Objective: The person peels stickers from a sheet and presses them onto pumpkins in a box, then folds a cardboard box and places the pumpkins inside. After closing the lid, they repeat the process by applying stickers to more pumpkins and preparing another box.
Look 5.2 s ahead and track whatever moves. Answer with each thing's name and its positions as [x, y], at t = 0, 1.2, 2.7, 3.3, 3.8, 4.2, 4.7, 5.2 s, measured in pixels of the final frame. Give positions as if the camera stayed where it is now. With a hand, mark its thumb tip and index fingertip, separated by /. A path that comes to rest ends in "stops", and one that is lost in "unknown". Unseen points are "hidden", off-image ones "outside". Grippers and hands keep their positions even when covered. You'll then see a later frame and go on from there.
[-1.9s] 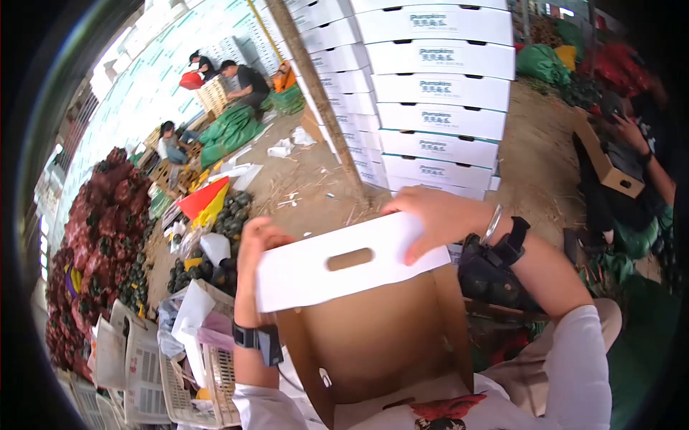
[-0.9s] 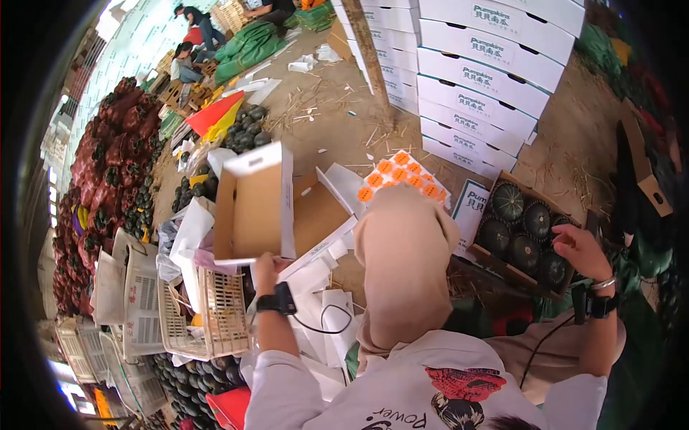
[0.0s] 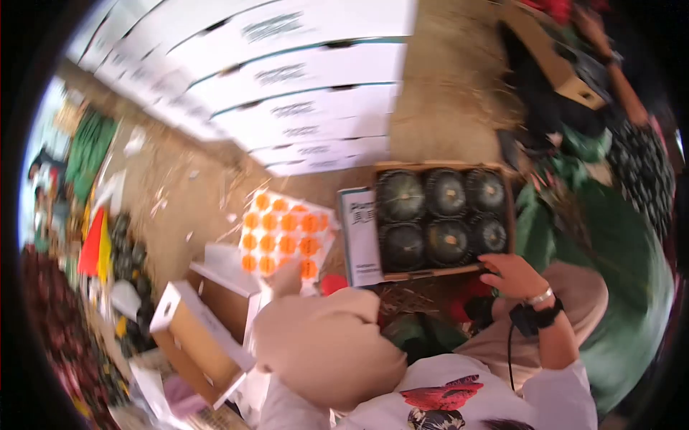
sheet of orange stickers: [280, 239] outside [438, 423] [420, 392] [450, 380] [479, 405] [465, 351] [489, 401]
orange sticker: hidden hidden [388, 307] [404, 248] stops
orange sticker: hidden hidden hidden hidden hidden [402, 236] [401, 193] [409, 193]
left hand: [301, 269]/[291, 270] [221, 394]/[234, 388] [368, 363]/[362, 362] [369, 350]/[360, 351] [371, 359]/[363, 360] [354, 362]/[351, 363] [360, 346]/[357, 348] [358, 356]/[356, 357]
right hand: [486, 278]/[484, 257] [301, 412]/[273, 414] [410, 303]/[410, 303] [409, 264]/[409, 252] [381, 333]/[373, 312] [412, 244]/[410, 241] [403, 206]/[397, 193] [396, 219]/[396, 199]

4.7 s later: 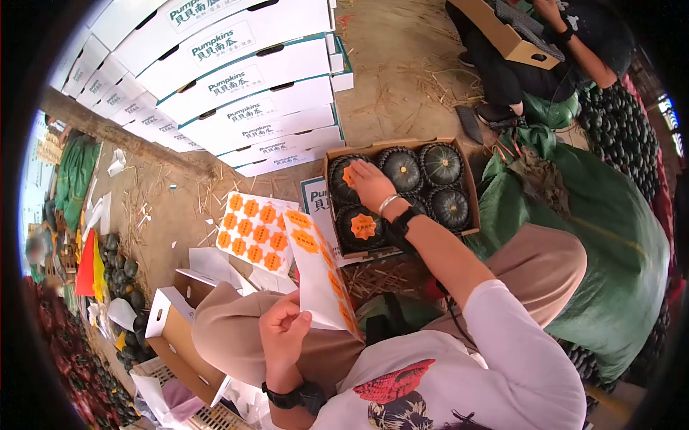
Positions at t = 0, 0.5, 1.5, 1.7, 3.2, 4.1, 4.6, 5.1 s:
sheet of orange stickers: [320, 274] [314, 295] [306, 298] [316, 305] [334, 312] [333, 255] [326, 264] [308, 304]
orange sticker: hidden hidden [339, 298] [355, 317] [408, 215] stops
left hand: [307, 314]/[304, 316] [304, 323]/[303, 323] [319, 320]/[311, 300] [326, 321]/[317, 303] [322, 333]/[308, 295] [319, 304]/[307, 283] [324, 300]/[308, 285] [355, 327]/[346, 303]
right hand: [354, 187]/[347, 175] [347, 199]/[345, 180] [350, 305]/[343, 280] [356, 332]/[348, 307] [353, 319]/[349, 303] [407, 179]/[397, 161] [371, 308]/[362, 273] [359, 313]/[351, 295]

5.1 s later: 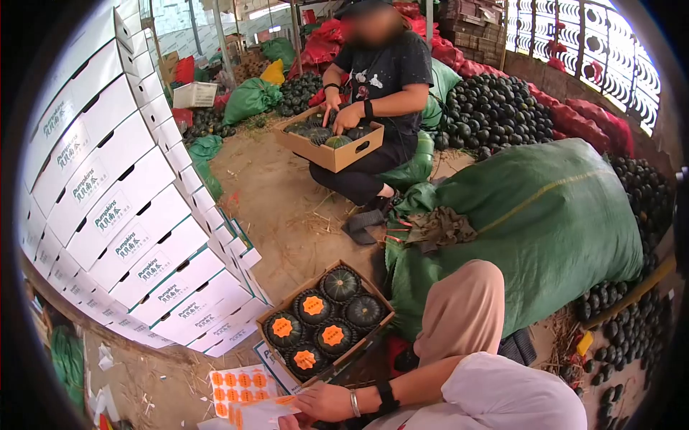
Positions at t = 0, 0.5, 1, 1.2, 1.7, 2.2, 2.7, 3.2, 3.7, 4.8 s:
sheet of orange stickers: [267, 414] [274, 416] [283, 415] [297, 411] [300, 416] [294, 413] [285, 402] [296, 410] [279, 414] [222, 401]
orange sticker: hidden hidden [323, 394] [351, 300] [362, 307] stops
orange sticker: hidden hidden hidden hidden hidden hidden [323, 369] [337, 280] stops
left hand: [306, 419]/[292, 406] [305, 413]/[293, 403] [302, 420]/[292, 412] [305, 420]/[295, 410] [305, 415]/[297, 406] [302, 422]/[287, 412] [297, 427]/[280, 412] [295, 414]/[285, 402] [282, 420]/[267, 410] [236, 426]/[223, 428]
right hand: [309, 411]/[296, 402] [311, 416]/[302, 410] [327, 379]/[329, 379] [350, 305]/[355, 305] [363, 316]/[360, 311] [332, 366]/[320, 353] [324, 353]/[328, 353] [342, 291]/[340, 286] [338, 320]/[330, 316] [313, 355]/[311, 352]

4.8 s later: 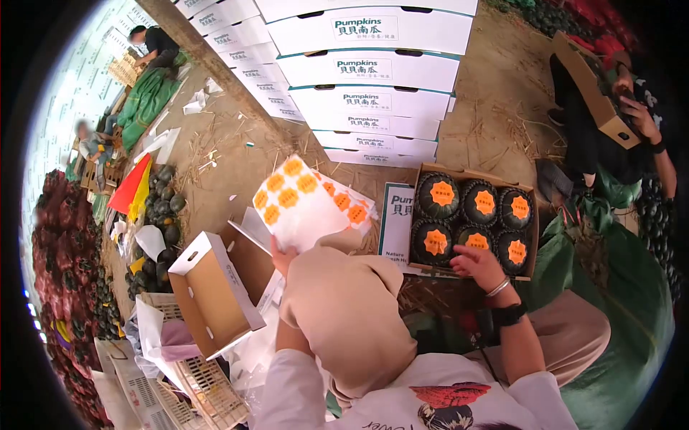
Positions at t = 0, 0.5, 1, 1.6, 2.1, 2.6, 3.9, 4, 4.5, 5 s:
white printed cardboard box lid: [213, 296] [213, 296] [213, 296] [213, 296] [213, 296] [213, 296] [213, 296] [213, 296] [209, 296] [157, 263]
sheet of orange stickers: [299, 206] [320, 217] stops
left hand: [295, 244]/[278, 236] [263, 174]/[263, 154] [458, 217]/[463, 184] [454, 212]/[461, 187] [463, 203]/[465, 185] [493, 223]/[499, 190] [240, 326]/[234, 322] [250, 322]/[232, 319] [251, 331]/[243, 331] [160, 339]/[157, 331]
right hand: [462, 256]/[457, 248] [470, 215]/[472, 184] [466, 216]/[473, 181] [463, 213]/[470, 184] [470, 216]/[474, 185] [500, 217]/[505, 187] [448, 251]/[450, 227] [441, 260]/[443, 237] [466, 277]/[470, 254] [472, 286]/[473, 265]

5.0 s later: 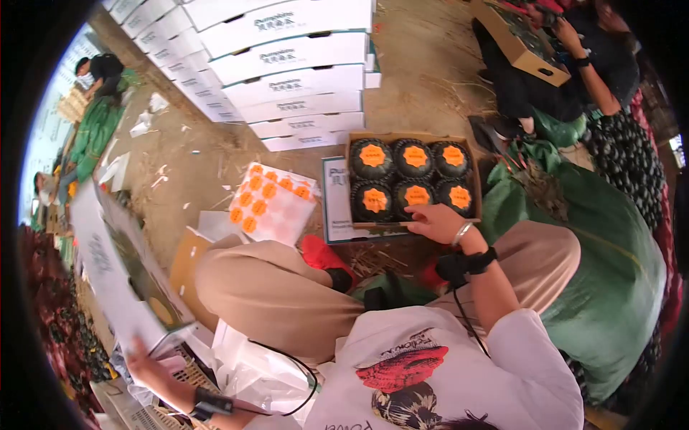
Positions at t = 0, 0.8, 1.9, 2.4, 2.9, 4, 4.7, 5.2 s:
white printed cardboard box lid: [124, 269] [325, 40] [416, 171] [408, 178] [396, 186] [398, 186] [389, 192] [389, 192]
left hand: [135, 337]/[132, 332] [264, 171]/[257, 149] [346, 157]/[342, 166] [353, 177]/[337, 175] [351, 167]/[325, 166] [333, 167]/[326, 177] [280, 189]/[282, 195] [157, 156]/[160, 152]
right hand: [412, 226]/[410, 208] [448, 198]/[410, 186] [470, 176]/[460, 192] [463, 180]/[470, 165] [453, 191]/[447, 189] [444, 166]/[457, 158] [403, 170]/[413, 145] [356, 202]/[354, 180]

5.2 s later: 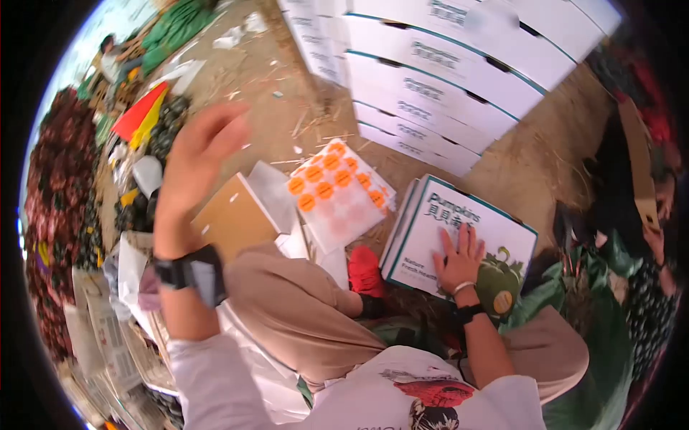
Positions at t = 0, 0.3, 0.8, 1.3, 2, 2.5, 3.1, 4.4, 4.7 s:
brown cardboard tray of pumpkins: [641, 167] [641, 167] [641, 167] [641, 167] [633, 191] [607, 231] [530, 245] [484, 253] [484, 253]
left hand: [237, 125]/[244, 115] [240, 224]/[242, 222] [211, 336]/[215, 306] [480, 329]/[487, 310] [465, 293]/[463, 285] [609, 232]/[587, 215] [473, 284]/[477, 277] [446, 284]/[460, 256] [518, 256]/[528, 224]
right hand: [436, 255]/[444, 232] [446, 258]/[455, 235] [491, 261]/[487, 251] [589, 296]/[589, 278] [641, 280]/[631, 275] [616, 325]/[609, 321] [567, 339]/[578, 315] [478, 283]/[485, 257] [519, 253]/[529, 227]

